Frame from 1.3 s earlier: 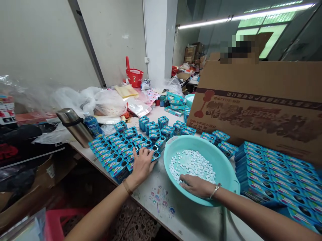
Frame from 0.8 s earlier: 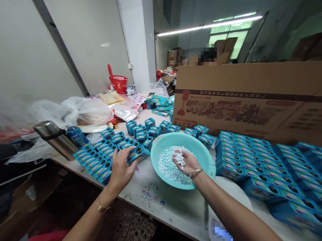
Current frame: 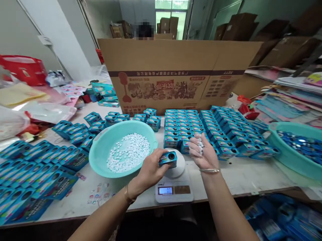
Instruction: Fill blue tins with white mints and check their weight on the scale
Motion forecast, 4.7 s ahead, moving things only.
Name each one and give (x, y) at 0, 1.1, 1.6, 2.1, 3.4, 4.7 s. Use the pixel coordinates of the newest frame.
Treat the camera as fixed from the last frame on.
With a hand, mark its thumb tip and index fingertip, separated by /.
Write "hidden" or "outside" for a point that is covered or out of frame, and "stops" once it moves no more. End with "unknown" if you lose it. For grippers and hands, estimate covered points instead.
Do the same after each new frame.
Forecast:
blue mint tin: (168, 159) (176, 155) (181, 154) (180, 155) (179, 157) (179, 157)
handful of white mints: (200, 146) (206, 150) (188, 144) (187, 144) (216, 150) (190, 144)
left hand: (169, 164)/(170, 154) (180, 160)/(177, 140) (184, 158)/(181, 149) (183, 158)/(182, 149) (181, 164)/(176, 142) (186, 151)/(185, 152)
right hand: (199, 132)/(200, 137) (208, 137)/(206, 143) (200, 127)/(190, 137) (194, 129)/(188, 139) (221, 136)/(216, 147) (202, 130)/(193, 138)

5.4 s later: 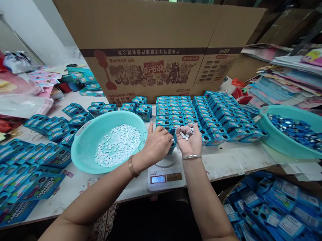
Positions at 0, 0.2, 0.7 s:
left hand: (172, 141)/(171, 143) (173, 139)/(173, 141) (181, 137)/(182, 138)

